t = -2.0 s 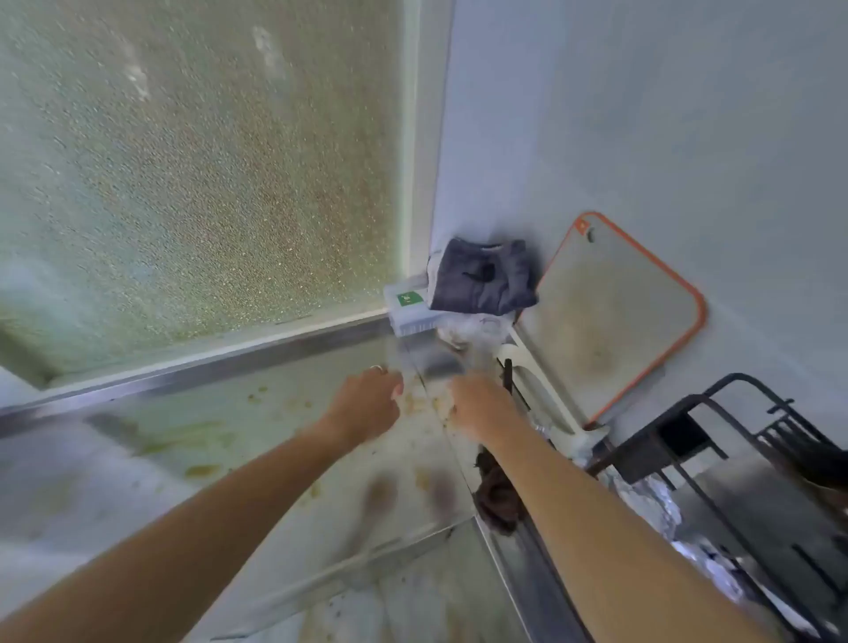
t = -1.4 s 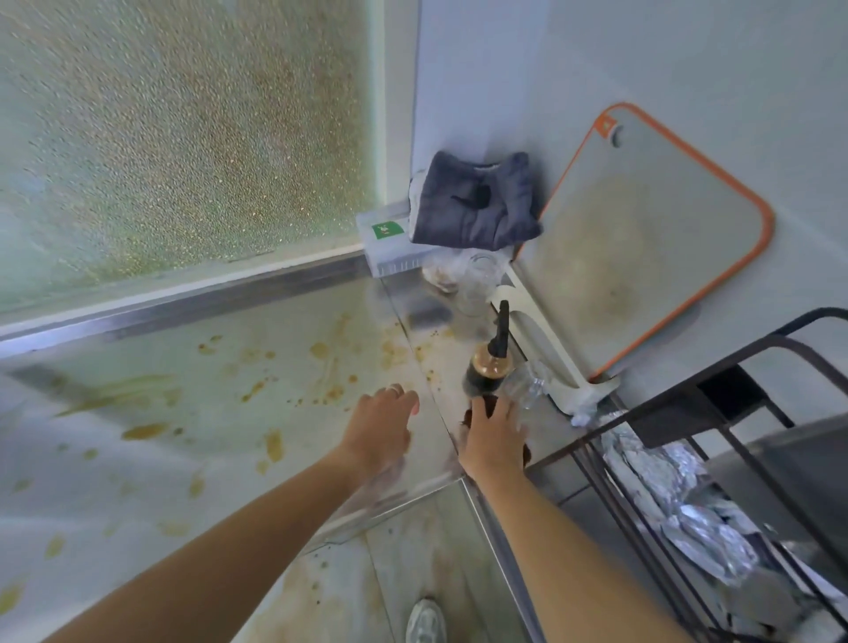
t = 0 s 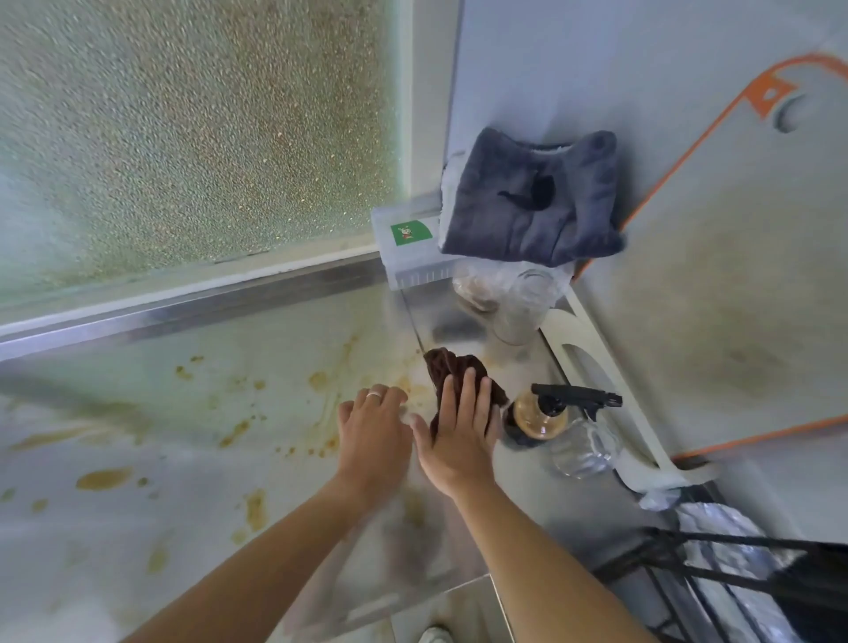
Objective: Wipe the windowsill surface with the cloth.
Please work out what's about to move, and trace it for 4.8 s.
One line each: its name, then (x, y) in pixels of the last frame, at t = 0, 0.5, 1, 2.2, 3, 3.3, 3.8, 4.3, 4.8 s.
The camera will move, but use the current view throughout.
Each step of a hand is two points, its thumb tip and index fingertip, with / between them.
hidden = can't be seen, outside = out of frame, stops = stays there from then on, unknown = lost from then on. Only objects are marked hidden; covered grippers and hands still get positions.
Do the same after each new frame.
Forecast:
dark brown cloth: (461, 384) (448, 355) (473, 456) (421, 325) (448, 472) (453, 496) (417, 427) (374, 313) (353, 308)
left hand: (402, 419)/(406, 394) (366, 445)/(372, 423) (381, 456)/(385, 421) (354, 381)/(361, 363) (347, 483)/(354, 444) (324, 492)/(339, 439) (332, 452)/(333, 411) (327, 411)/(336, 408) (334, 409)/(333, 409)
right hand: (419, 412)/(457, 377) (427, 383)/(429, 352) (455, 479)/(476, 449) (420, 356)/(406, 325) (441, 493)/(450, 463) (422, 539)/(448, 488) (387, 464)/(413, 418) (364, 354)/(368, 315) (363, 339)/(342, 317)

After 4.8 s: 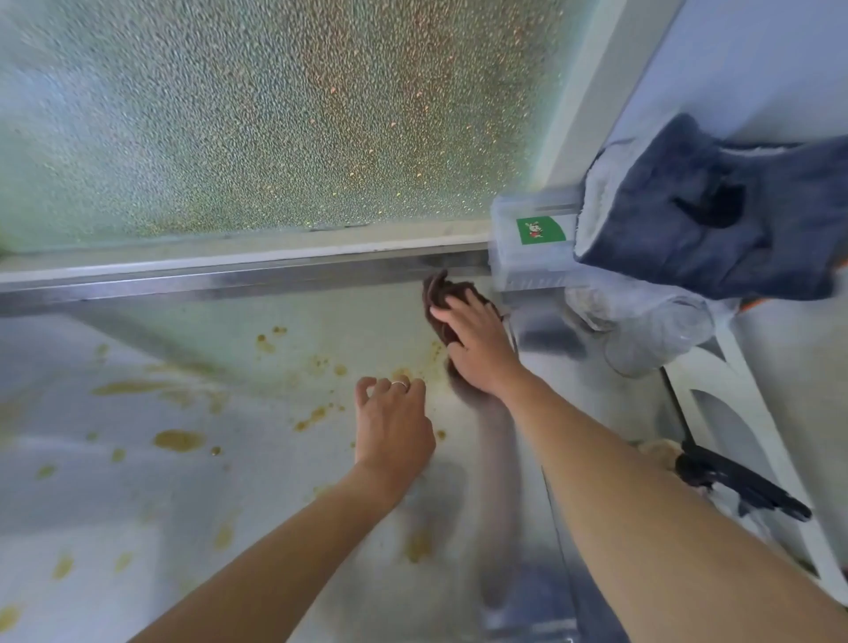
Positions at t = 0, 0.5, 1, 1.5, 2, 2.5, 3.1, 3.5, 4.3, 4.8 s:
dark brown cloth: (457, 308) (430, 414) (457, 391) (465, 342) (443, 292) (408, 325) (406, 406) (404, 485) (387, 455) (344, 367)
left hand: (416, 412)/(414, 412) (401, 432)/(408, 448) (378, 400)/(385, 388) (367, 364)/(376, 347) (375, 339)/(384, 338) (368, 360)/(384, 349) (344, 438)/(356, 414) (326, 497)/(346, 471) (286, 540)/(308, 446) (290, 547)/(293, 432)
right hand: (454, 339)/(434, 310) (431, 454)/(421, 445) (449, 398)/(477, 364) (437, 355)/(463, 323) (421, 303)/(430, 275) (404, 346)/(392, 316) (404, 434)/(384, 402) (402, 516)/(388, 473) (362, 483)/(377, 436) (325, 394)/(326, 349)

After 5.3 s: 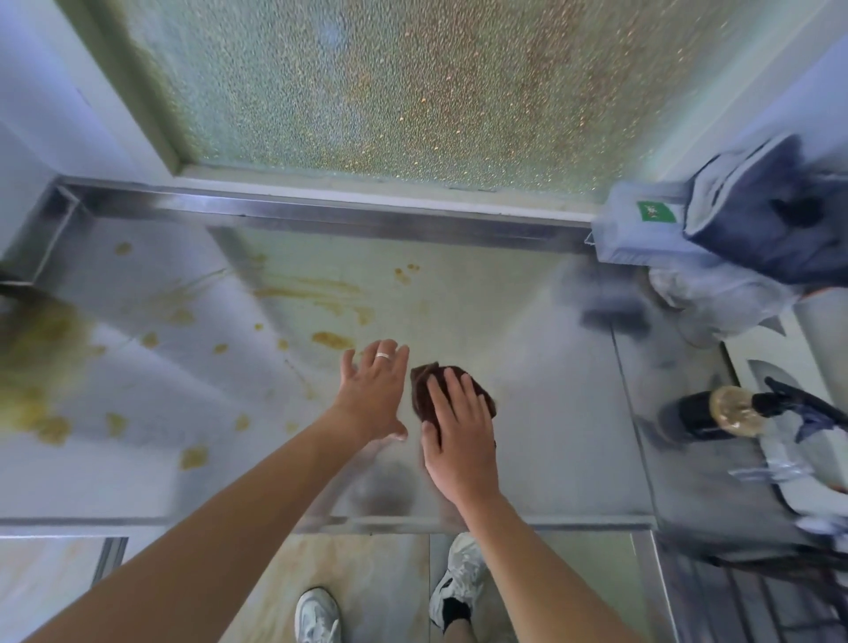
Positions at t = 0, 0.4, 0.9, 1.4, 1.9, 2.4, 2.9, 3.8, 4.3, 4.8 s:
dark brown cloth: (449, 394) (448, 386) (437, 273) (415, 258) (400, 332) (380, 412) (377, 340) (396, 290) (510, 278) (542, 254)
left hand: (410, 435)/(401, 344) (396, 353)/(395, 320) (391, 315)/(396, 311) (388, 302)/(397, 305) (350, 364)/(359, 351) (321, 392)/(325, 374) (330, 332)/(333, 319) (359, 312)/(364, 296) (446, 301)/(456, 274) (456, 278)/(461, 265)
right hand: (433, 423)/(435, 379) (430, 414)/(435, 372) (423, 293)/(427, 261) (404, 279)/(395, 251) (393, 359)/(383, 324) (363, 444)/(364, 400) (349, 365)/(357, 326) (393, 285)/(396, 291) (484, 292)/(504, 264) (524, 256)/(533, 244)

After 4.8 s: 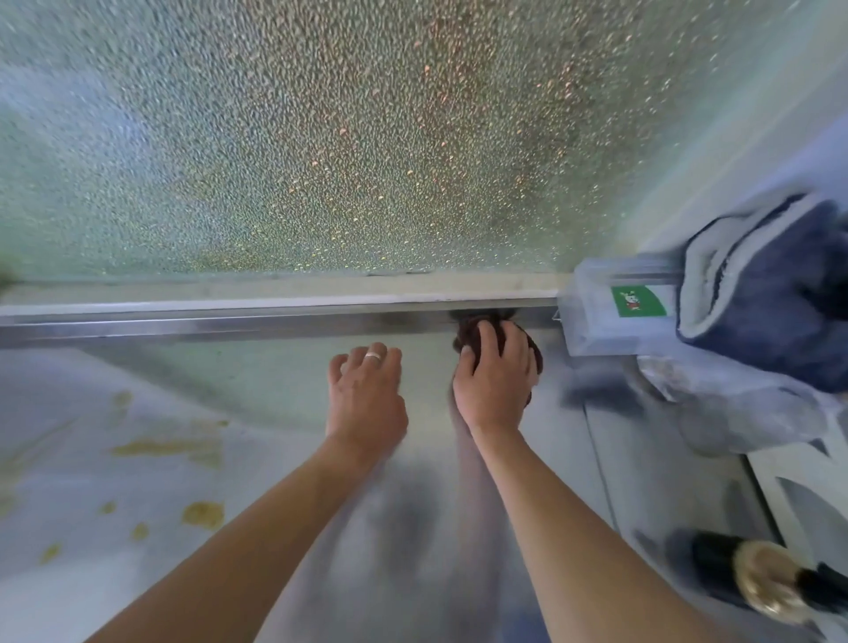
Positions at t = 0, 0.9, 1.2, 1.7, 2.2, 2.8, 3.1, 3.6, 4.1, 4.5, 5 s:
dark brown cloth: (497, 346) (422, 347) (380, 348) (298, 354) (451, 335) (480, 318) (520, 315) (501, 316) (409, 314) (520, 319) (433, 323)
left hand: (386, 393)/(392, 375) (359, 378)/(372, 370) (315, 369)/(325, 364) (264, 387)/(268, 372) (390, 385)/(389, 356) (422, 362)/(436, 315) (425, 370)/(442, 327) (409, 361)/(424, 338) (379, 362)/(378, 337) (402, 389)/(382, 337) (398, 380)/(397, 333)
right hand: (474, 352)/(485, 332) (403, 358)/(401, 332) (362, 360)/(359, 334) (289, 359)/(288, 337) (447, 342)/(467, 315) (471, 329)/(486, 313) (512, 314)/(533, 310) (491, 321)/(503, 302) (399, 328)/(402, 306) (509, 334)/(521, 305) (423, 335)/(429, 306)

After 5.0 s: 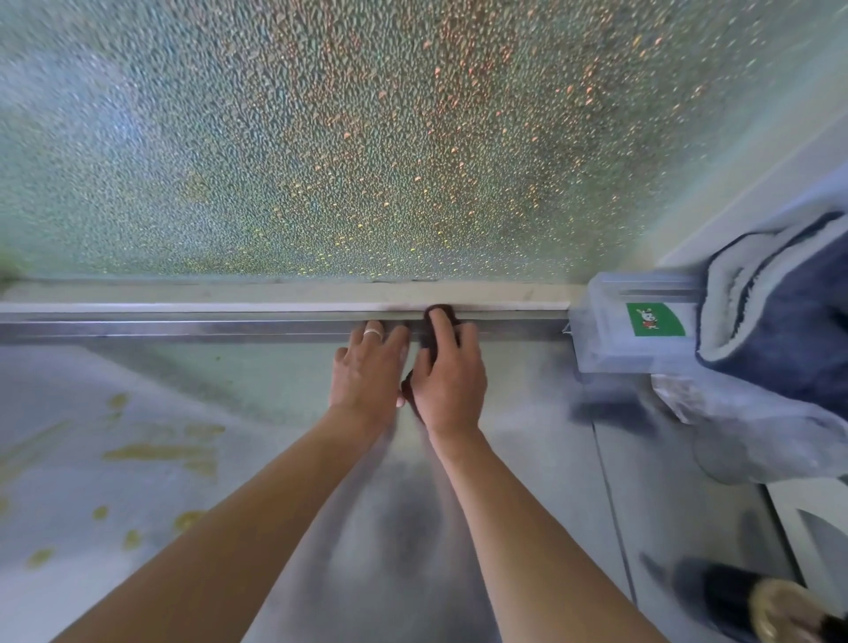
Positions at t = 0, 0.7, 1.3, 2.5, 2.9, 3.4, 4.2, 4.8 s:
dark brown cloth: (439, 333) (464, 332) (503, 336) (382, 338) (279, 335) (431, 337) (204, 339) (304, 359)
left hand: (401, 391)/(400, 342) (401, 394)/(401, 340) (402, 400)/(398, 345) (348, 399)/(315, 338) (251, 370)/(243, 346) (298, 406)/(273, 362) (174, 387)/(177, 369) (182, 396)/(182, 367)
right hand: (427, 345)/(434, 315) (451, 353)/(461, 315) (490, 351)/(506, 316) (374, 353)/(378, 314) (267, 353)/(272, 315) (423, 353)/(434, 316) (203, 359)/(196, 316) (296, 375)/(309, 353)

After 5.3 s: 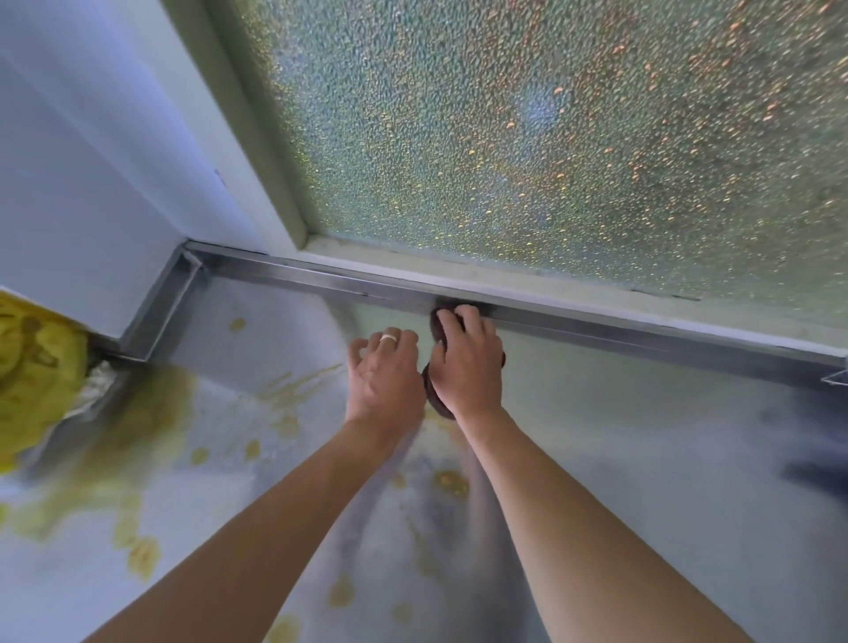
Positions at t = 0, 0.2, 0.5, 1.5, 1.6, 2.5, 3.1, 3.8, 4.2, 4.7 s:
dark brown cloth: (457, 345) (438, 378) (530, 378) (384, 559) (379, 570) (375, 587) outside (286, 562) (253, 533) (439, 426)
left hand: (405, 363)/(412, 348) (397, 375)/(399, 362) (401, 400)/(402, 387) (322, 518)/(334, 504) (317, 537)/(332, 522) (314, 570)/(326, 556) (321, 604)/(331, 585) (182, 587)/(184, 571) (217, 516)/(217, 509) (282, 453)/(289, 438)
right hand: (446, 346)/(444, 321) (430, 369)/(418, 357) (527, 378)/(529, 342) (351, 564)/(336, 521) (346, 577)/(330, 538) (347, 621)/(359, 556) outside/(550, 618) (249, 601)/(285, 528) (280, 521)/(271, 498) (420, 426)/(457, 390)

